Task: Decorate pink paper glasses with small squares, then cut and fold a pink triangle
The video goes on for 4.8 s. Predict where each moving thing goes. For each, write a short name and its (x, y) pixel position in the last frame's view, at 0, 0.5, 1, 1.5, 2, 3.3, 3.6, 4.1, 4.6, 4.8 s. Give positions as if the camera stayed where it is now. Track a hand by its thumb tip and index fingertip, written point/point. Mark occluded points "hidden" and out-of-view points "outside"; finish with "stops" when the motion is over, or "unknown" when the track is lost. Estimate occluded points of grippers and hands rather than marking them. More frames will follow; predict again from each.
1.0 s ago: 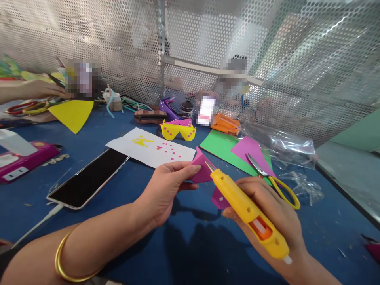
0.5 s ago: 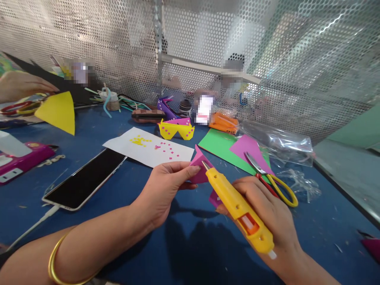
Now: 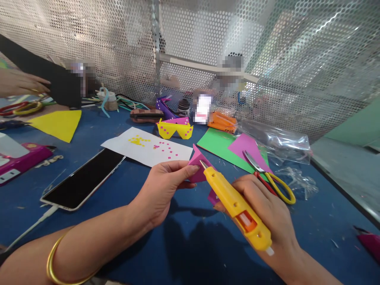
pink paper glasses: (204, 167) (204, 167) (204, 167) (204, 168) (204, 168) (205, 168) (207, 172) (215, 176) (189, 157) (167, 143)
yellow hot glue gun: (236, 206) (236, 206) (237, 207) (238, 207) (238, 207) (235, 211) (250, 219) (273, 160) (298, 173) (300, 173)
left hand: (202, 165)/(201, 169) (202, 165)/(201, 169) (202, 164)/(203, 167) (201, 165)/(201, 169) (203, 165)/(202, 168) (200, 165)/(201, 168) (202, 166)/(202, 168) (196, 162)/(195, 162) (159, 155)/(158, 143) (134, 145)/(126, 135)
right hand: (219, 202)/(230, 200) (219, 201)/(232, 203) (219, 202)/(233, 204) (219, 201)/(233, 204) (220, 201)/(234, 204) (219, 204)/(228, 203) (221, 207)/(233, 197) (261, 170)/(269, 167) (300, 178)/(305, 181) (298, 175)/(307, 185)

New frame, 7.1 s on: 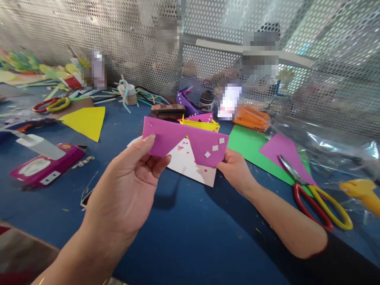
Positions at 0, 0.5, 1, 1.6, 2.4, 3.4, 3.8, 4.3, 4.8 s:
pink paper glasses: (186, 134) (181, 132) (192, 143) (274, 214) (274, 224) (287, 237) (285, 239) (253, 212) (262, 202)
small white paper square: hidden hidden (236, 138) (284, 185) (280, 203) (274, 215) (272, 215) (250, 207) (257, 196)
left hand: (151, 137)/(150, 134) (150, 135)/(149, 134) (168, 141)/(163, 140) (254, 198)/(247, 198) (247, 212)/(245, 197) (269, 211)/(263, 215) (271, 212)/(264, 216) (241, 186)/(238, 185) (240, 187)/(230, 176)
right hand: (208, 160)/(207, 158) (210, 158)/(209, 159) (239, 139)/(238, 138) (290, 184)/(283, 182) (287, 206)/(279, 197) (284, 217)/(278, 217) (280, 218)/(279, 226) (255, 204)/(254, 210) (261, 194)/(262, 202)

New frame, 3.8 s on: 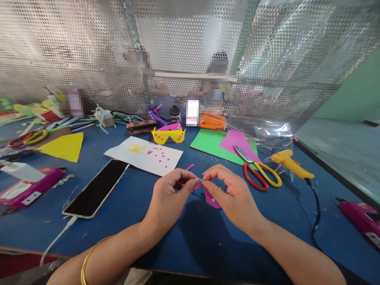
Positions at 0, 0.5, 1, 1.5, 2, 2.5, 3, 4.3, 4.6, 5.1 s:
pink paper glasses: (208, 192) (203, 188) (204, 178) (198, 177) (200, 189) (203, 193) (203, 190) (202, 190) (203, 192) (201, 195)
small white paper square: (201, 180) (200, 185) (201, 174) (197, 176) (195, 177) (194, 181) (192, 177) (195, 174) (196, 174) (195, 178)
left hand: (199, 178)/(198, 183) (184, 168)/(185, 169) (185, 169)/(182, 165) (188, 170)/(189, 173) (188, 177)/(182, 173) (192, 182)/(193, 183) (191, 177)/(191, 181) (193, 182)/(193, 166) (192, 182)/(195, 168) (194, 179)/(195, 172)
right hand: (204, 180)/(205, 186) (204, 182)/(203, 186) (203, 172)/(204, 177) (202, 175)/(202, 178) (201, 175)/(201, 180) (201, 179)/(200, 184) (200, 176)/(201, 179) (203, 174)/(201, 177) (203, 174)/(201, 177) (202, 178)/(202, 182)

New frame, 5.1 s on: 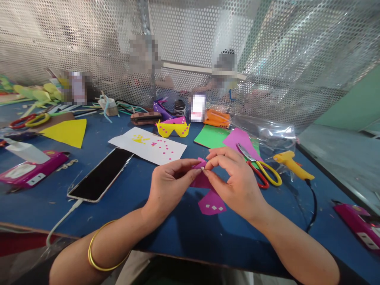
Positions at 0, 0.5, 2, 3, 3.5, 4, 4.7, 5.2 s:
right hand: (209, 169)/(209, 173) (209, 168)/(210, 171) (206, 170)/(209, 165) (207, 172)/(208, 167) (207, 172)/(207, 167) (207, 172)/(207, 167) (207, 173)/(207, 168) (211, 167)/(212, 163)

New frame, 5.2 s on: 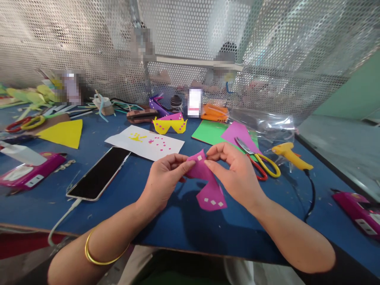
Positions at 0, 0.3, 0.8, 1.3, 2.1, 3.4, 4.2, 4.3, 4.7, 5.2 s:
pink paper glasses: (208, 179) (208, 170) (209, 159) (208, 156) (206, 154) (209, 153) stops
yellow hot glue gun: (290, 155) (290, 155) (285, 152) (282, 150) (292, 143) (218, 195) (219, 196) stops
small white paper square: (199, 158) (196, 153) (187, 150) (185, 150) (183, 150) (186, 151) stops
right hand: (206, 161)/(207, 157) (207, 159)/(208, 153) (266, 136)/(265, 128) (284, 158)/(284, 154) (268, 152)/(266, 147) (211, 194)/(210, 190) (212, 193)/(214, 195) stops

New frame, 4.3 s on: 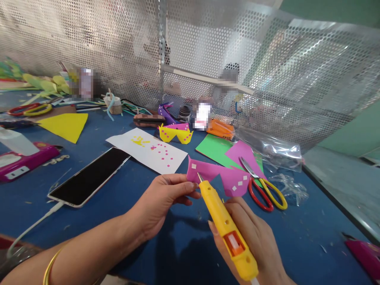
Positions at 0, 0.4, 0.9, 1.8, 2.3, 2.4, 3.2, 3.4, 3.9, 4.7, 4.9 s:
pink paper glasses: (218, 173) (218, 173) (219, 174) (219, 175) (219, 175) (219, 174) (218, 174) (219, 175) (219, 175) (211, 168) (208, 165)
yellow hot glue gun: (227, 228) (228, 228) (229, 229) (228, 228) (229, 228) (229, 228) (226, 230) (228, 231) (226, 233) (318, 259) (305, 189)
small white paper square: (194, 166) (194, 166) (194, 167) (194, 167) (195, 167) (194, 167) (194, 167) (195, 168) (194, 167) (188, 161) (185, 157)
left hand: (200, 185)/(202, 186) (200, 186)/(202, 186) (200, 185)/(202, 186) (199, 185)/(202, 186) (200, 186)/(202, 186) (199, 186)/(202, 186) (199, 185)/(202, 185) (200, 186)/(202, 186) (200, 185)/(201, 187) (196, 177)/(192, 179) (192, 174)/(188, 173)
right hand: (217, 222)/(220, 224) (219, 223)/(220, 226) (218, 222)/(221, 226) (221, 224)/(222, 228) (218, 224)/(222, 228) (218, 225)/(222, 228) (219, 224)/(219, 225) (220, 224)/(219, 224) (218, 227)/(217, 225) (259, 216)/(259, 213) (276, 188)/(283, 185)

